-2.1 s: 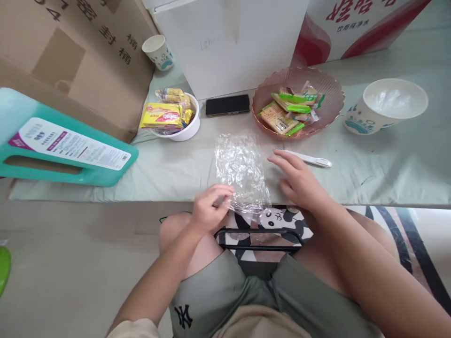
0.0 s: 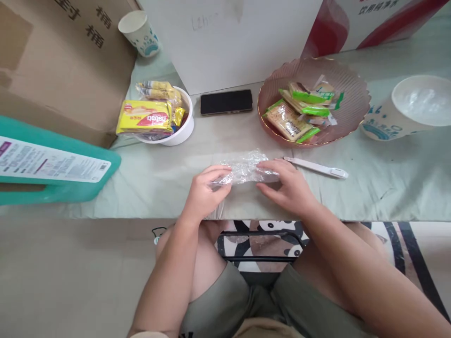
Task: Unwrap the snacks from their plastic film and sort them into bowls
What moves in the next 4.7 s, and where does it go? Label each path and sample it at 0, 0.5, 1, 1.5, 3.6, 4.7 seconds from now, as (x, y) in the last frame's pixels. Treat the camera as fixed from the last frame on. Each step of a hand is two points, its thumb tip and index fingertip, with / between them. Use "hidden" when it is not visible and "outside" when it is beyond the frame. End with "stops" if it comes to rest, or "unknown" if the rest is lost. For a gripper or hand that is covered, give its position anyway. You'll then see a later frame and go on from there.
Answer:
clear plastic film: (243, 170) (241, 174) (238, 175) (241, 227) (427, 106) outside
left hand: (230, 183)/(234, 179) (222, 171)/(216, 163) (220, 174)/(221, 166) (216, 158)/(214, 162) (440, 99)/outside outside
right hand: (258, 184)/(255, 171) (262, 176)/(259, 159) (245, 197)/(238, 179) (254, 225)/(248, 229) (317, 164)/(316, 162) (310, 174)/(306, 176)

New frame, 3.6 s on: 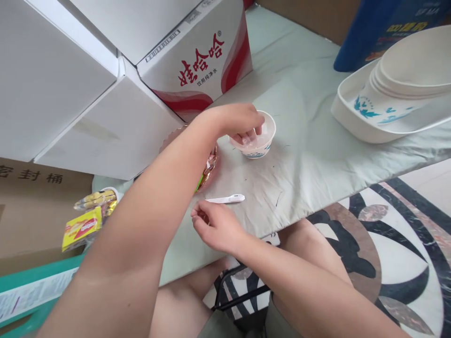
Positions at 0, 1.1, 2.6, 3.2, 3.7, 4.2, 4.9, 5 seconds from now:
clear plastic film: hidden hidden hidden (152, 234) (158, 224) (157, 225) (154, 227) (161, 230)
yellow and pink wafer packs: (82, 228) (82, 228) (77, 242) (153, 233) (157, 224) (156, 225) (154, 227) (161, 231)
white utility knife: (225, 199) (225, 199) (225, 199) (225, 199) (215, 207) (156, 233) (184, 226) (191, 221)
left hand: (256, 132)/(260, 123) (235, 114)/(233, 122) unknown
right hand: (195, 221)/(193, 221) (197, 230)/(194, 233) (86, 249)/(62, 239) (151, 237)/(157, 227) (214, 216)/(216, 208) (159, 236)/(170, 230) (192, 225)/(197, 217) (200, 220)/(205, 212)

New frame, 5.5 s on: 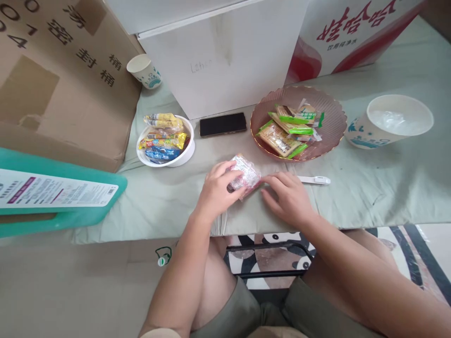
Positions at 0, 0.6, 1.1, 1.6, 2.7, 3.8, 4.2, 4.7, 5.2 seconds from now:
clear plastic film: (243, 174) (223, 174) (221, 181) (227, 185) (253, 185) (252, 182) (247, 183) (246, 176) (231, 168)
yellow and pink wafer packs: (244, 176) (248, 183) (250, 188) (249, 187) (258, 186) (255, 182) (250, 183) (243, 180) (243, 180)
left hand: (244, 187)/(245, 178) (217, 170)/(213, 170) (206, 178)/(203, 167) (204, 180)/(202, 165) (225, 181)/(227, 186) (221, 179)/(222, 182) (226, 183)/(227, 177) (218, 178)/(222, 182) (203, 158)/(207, 165)
right hand: (264, 188)/(260, 183) (253, 193)/(249, 174) (260, 184)/(253, 170) (289, 179)/(283, 184) (290, 178)/(284, 180) (293, 180)/(291, 182) (272, 190)/(271, 183) (276, 158)/(274, 160) (249, 152)/(244, 153)

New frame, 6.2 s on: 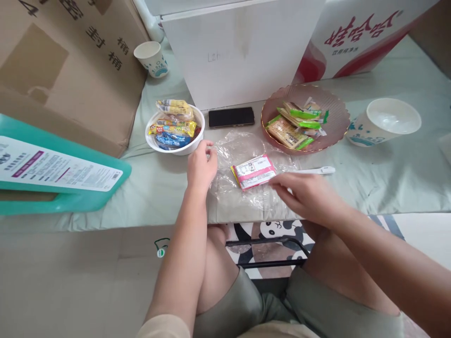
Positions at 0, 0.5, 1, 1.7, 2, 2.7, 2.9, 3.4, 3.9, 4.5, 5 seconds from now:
clear plastic film: (243, 177) (234, 177) (245, 181) (247, 180) (250, 183) (250, 190) (253, 195) (270, 178) (266, 163) (268, 167) (281, 170)
yellow and pink wafer packs: (254, 171) (250, 175) (317, 122) (297, 116) (306, 123) stops
left hand: (212, 151)/(213, 147) (218, 162)/(217, 152) (222, 163)/(223, 152) (220, 163)/(220, 152) (220, 164)/(219, 152) (228, 175)/(223, 165) (228, 172)/(225, 164) (228, 149)/(215, 148) (237, 156)/(227, 154) (217, 146)/(213, 146) (220, 150)/(219, 151)
right hand: (273, 185)/(268, 187) (259, 181)/(239, 165) (298, 153)/(309, 101) (289, 136)/(290, 102) (303, 135)/(297, 119) (278, 169)/(268, 168) (291, 169)/(278, 165) (325, 156)/(314, 162) (311, 159)/(320, 154) (298, 163)/(306, 148) (331, 155)/(330, 157)

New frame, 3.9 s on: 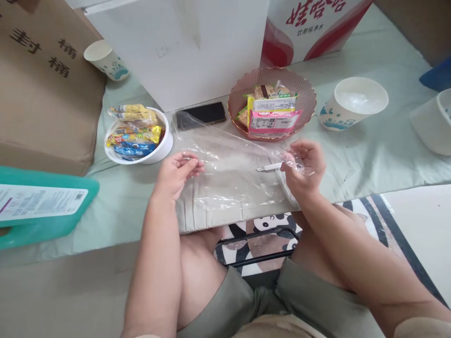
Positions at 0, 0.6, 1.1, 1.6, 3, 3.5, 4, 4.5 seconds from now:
clear plastic film: (236, 164) (238, 169) (250, 170) (245, 167) (246, 178) (248, 165) (233, 168) (234, 179)
left hand: (204, 161)/(196, 159) (182, 152)/(178, 153) (185, 156)/(184, 158) (194, 163)/(191, 148) (195, 156)/(191, 146) (236, 159)/(239, 150) (225, 166)/(226, 161) (218, 166)/(218, 165)
right hand: (281, 154)/(289, 149) (269, 160)/(275, 144) (297, 149)/(300, 150) (294, 149)/(303, 147) (250, 163)/(257, 168) (262, 152)/(263, 159) (248, 162)/(244, 161) (259, 165)/(258, 169)

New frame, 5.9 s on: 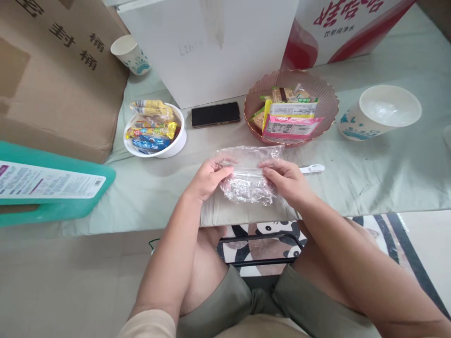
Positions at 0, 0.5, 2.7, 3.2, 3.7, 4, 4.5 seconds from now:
clear plastic film: (248, 174) (242, 175) hidden outside hidden hidden hidden
film-wrapped yellow snack rolls: (150, 109) (150, 109) (150, 109) (150, 109) (150, 109) (150, 109) (145, 92)
left hand: (237, 169)/(239, 163) (228, 159)/(228, 165) unknown
right hand: (259, 170)/(257, 168) (272, 160)/(267, 172) (305, 161)/(308, 167) (297, 167)/(297, 171) (262, 186)/(259, 187) (180, 127)/(173, 118) (154, 105)/(140, 88)

